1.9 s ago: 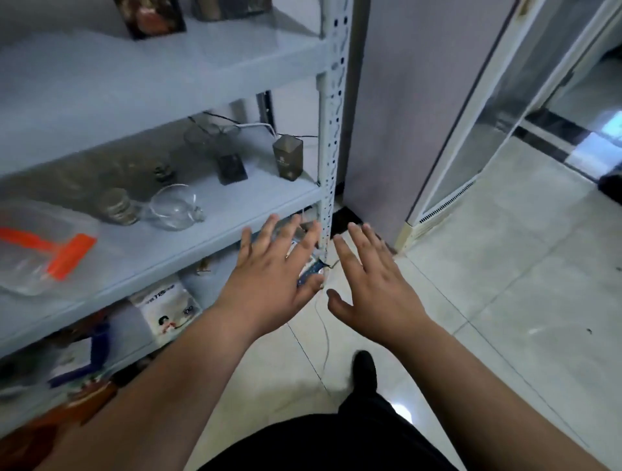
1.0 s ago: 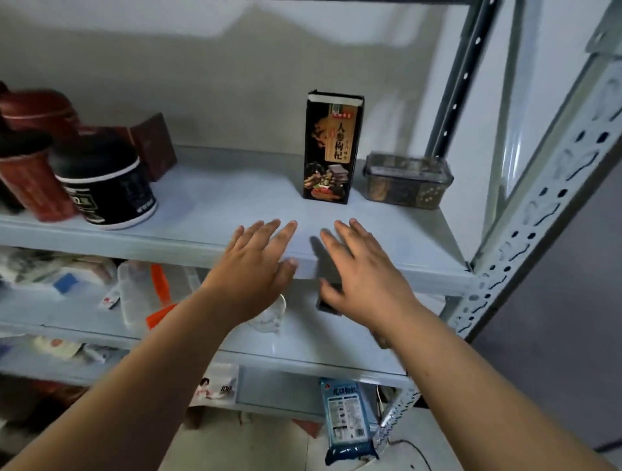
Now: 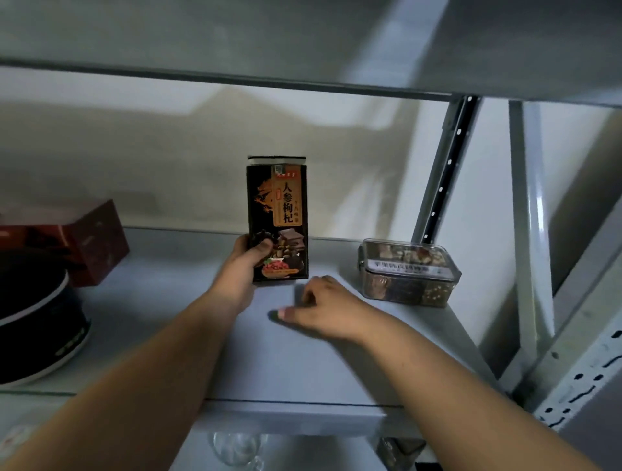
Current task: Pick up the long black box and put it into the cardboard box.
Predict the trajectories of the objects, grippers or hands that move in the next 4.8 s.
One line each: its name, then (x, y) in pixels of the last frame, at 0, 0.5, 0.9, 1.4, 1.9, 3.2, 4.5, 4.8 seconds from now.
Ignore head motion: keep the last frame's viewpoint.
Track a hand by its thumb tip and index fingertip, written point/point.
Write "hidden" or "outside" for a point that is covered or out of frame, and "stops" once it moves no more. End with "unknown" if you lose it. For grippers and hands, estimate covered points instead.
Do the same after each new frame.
long black tea box: (278, 219) (273, 224) (277, 225) (283, 222) (284, 222) (295, 223) (281, 222) (283, 221)
left hand: (270, 244)/(269, 233) (263, 239)/(264, 230) (269, 246)/(271, 228) (265, 240)/(271, 233) (265, 240)/(273, 237) (268, 242)/(274, 238) (266, 244)/(262, 230) (258, 231)/(266, 233)
right hand: (276, 312)/(300, 304) (279, 262)/(292, 246) (288, 261)/(301, 247) (288, 252)/(305, 238) (293, 251)/(302, 221) (314, 233)/(313, 226) (308, 233)/(304, 226) (307, 238)/(308, 221)

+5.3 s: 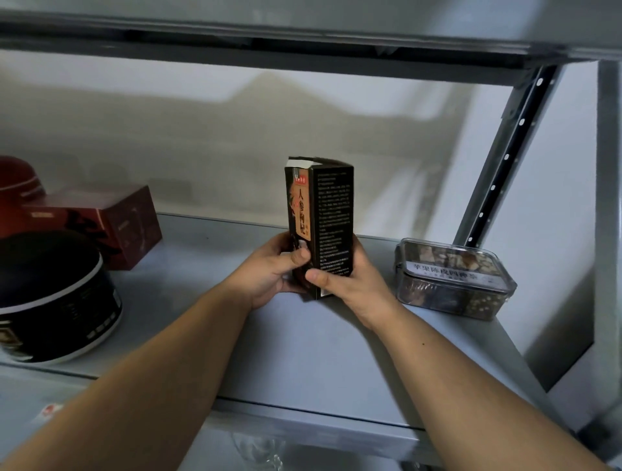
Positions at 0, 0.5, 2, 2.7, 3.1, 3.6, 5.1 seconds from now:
long black tea box: (320, 227) (303, 243) (351, 248) outside hidden hidden hidden
left hand: (317, 250)/(318, 238) (262, 192)/(268, 181) (323, 247)/(330, 229) outside unknown
right hand: (308, 271)/(320, 234) (314, 287)/(323, 239) (348, 288)/(361, 263) outside unknown

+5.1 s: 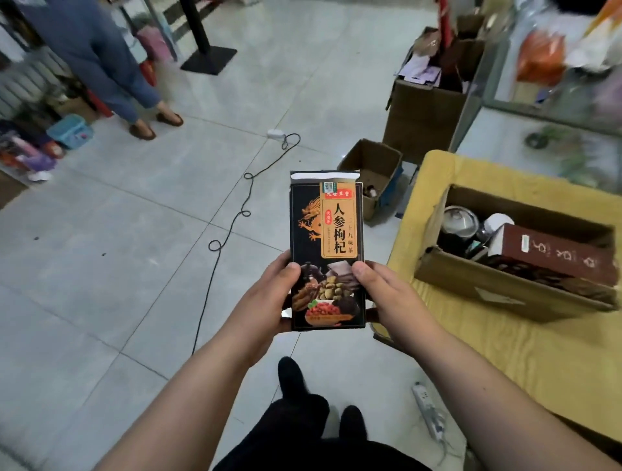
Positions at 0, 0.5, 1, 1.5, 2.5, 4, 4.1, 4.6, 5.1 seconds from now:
long black tea box: (327, 251) (406, 225) (578, 171) (588, 204) (581, 212) (593, 215) (594, 216) (597, 215) (601, 217)
left hand: (294, 260)/(309, 248) (384, 209)/(389, 197) (505, 162)/(516, 135) (549, 185)/(530, 189) (582, 192)/(536, 187) (526, 246)/(517, 225) (525, 246)/(514, 225) (546, 272)/(545, 226) (552, 274)/(547, 222)
right hand: (355, 262)/(339, 268) (402, 261)/(427, 232) (586, 225)/outside (604, 238)/(611, 187) (586, 240)/(587, 208) (593, 243)/(613, 198) (596, 243)/(616, 198) (607, 243)/outside (619, 245)/outside

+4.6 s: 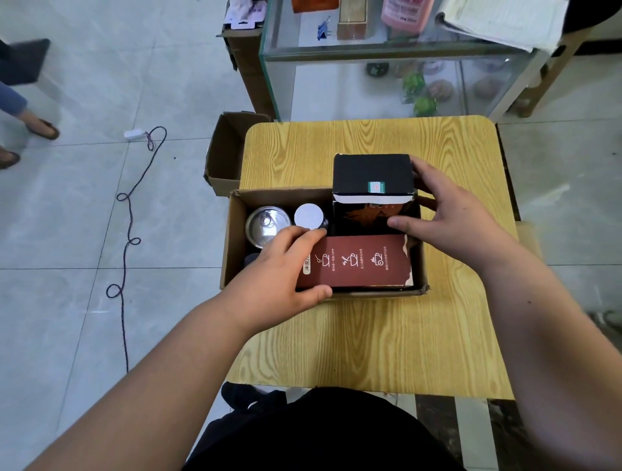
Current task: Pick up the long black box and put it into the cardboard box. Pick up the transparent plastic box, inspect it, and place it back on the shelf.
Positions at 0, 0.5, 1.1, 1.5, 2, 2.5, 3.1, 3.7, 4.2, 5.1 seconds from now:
left hand: (331, 288)/(324, 225) (336, 290)/(323, 221) (256, 283)/(231, 218) outside outside outside unknown
right hand: (393, 221)/(402, 154) (392, 231)/(425, 150) (264, 286)/(251, 216) (29, 420)/outside outside outside unknown

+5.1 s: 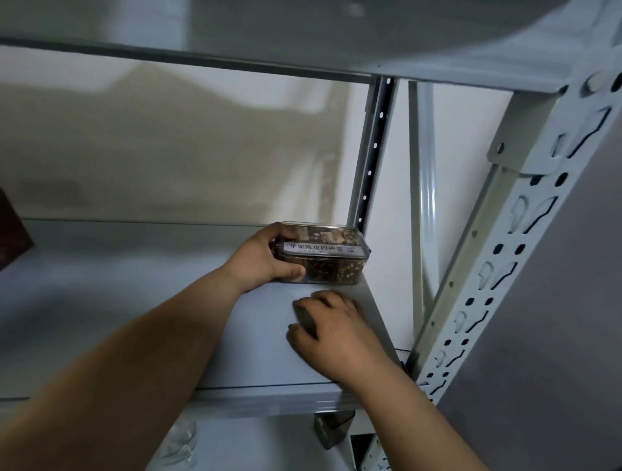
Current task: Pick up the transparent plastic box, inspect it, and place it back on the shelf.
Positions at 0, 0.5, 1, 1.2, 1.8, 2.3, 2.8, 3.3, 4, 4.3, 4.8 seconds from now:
transparent plastic box of herbal tea: (322, 253) (236, 221) (227, 226) (217, 228) (214, 221) (199, 212) (197, 241) (228, 219) (219, 219) (215, 219) (209, 226)
left hand: (298, 275)/(294, 241) (218, 260)/(202, 219) (211, 260)/(189, 219) (180, 236)/(178, 216) (191, 233)/(202, 217) (146, 211)/(212, 220) unknown
right hand: (293, 323)/(295, 304) (266, 225)/(259, 228) (275, 213)/(255, 223) (275, 214)/(246, 226) (232, 223)/(225, 238) (218, 255)/(246, 194) (221, 270)/(243, 211) (247, 219)/(252, 223) (242, 225)/(254, 214) (202, 256)/(218, 217) (212, 269)/(239, 208)

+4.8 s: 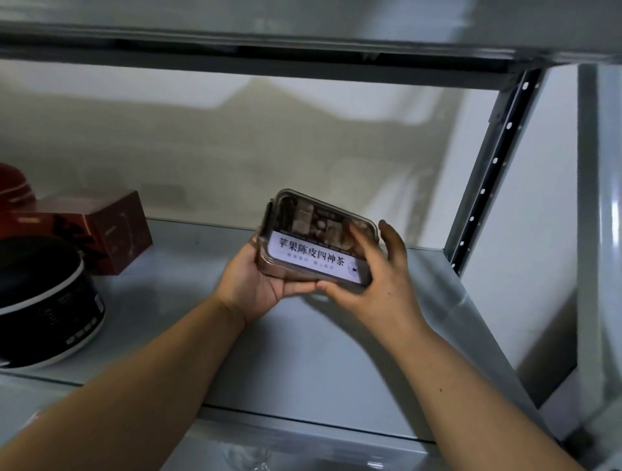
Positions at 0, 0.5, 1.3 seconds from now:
transparent plastic box of herbal tea: (318, 241) (322, 263) (206, 266)
left hand: (267, 230)/(306, 239) (277, 254)/(304, 264) (197, 375)/(199, 313)
right hand: (320, 287)/(351, 224) (352, 256)/(362, 240) (224, 278)/(232, 251)

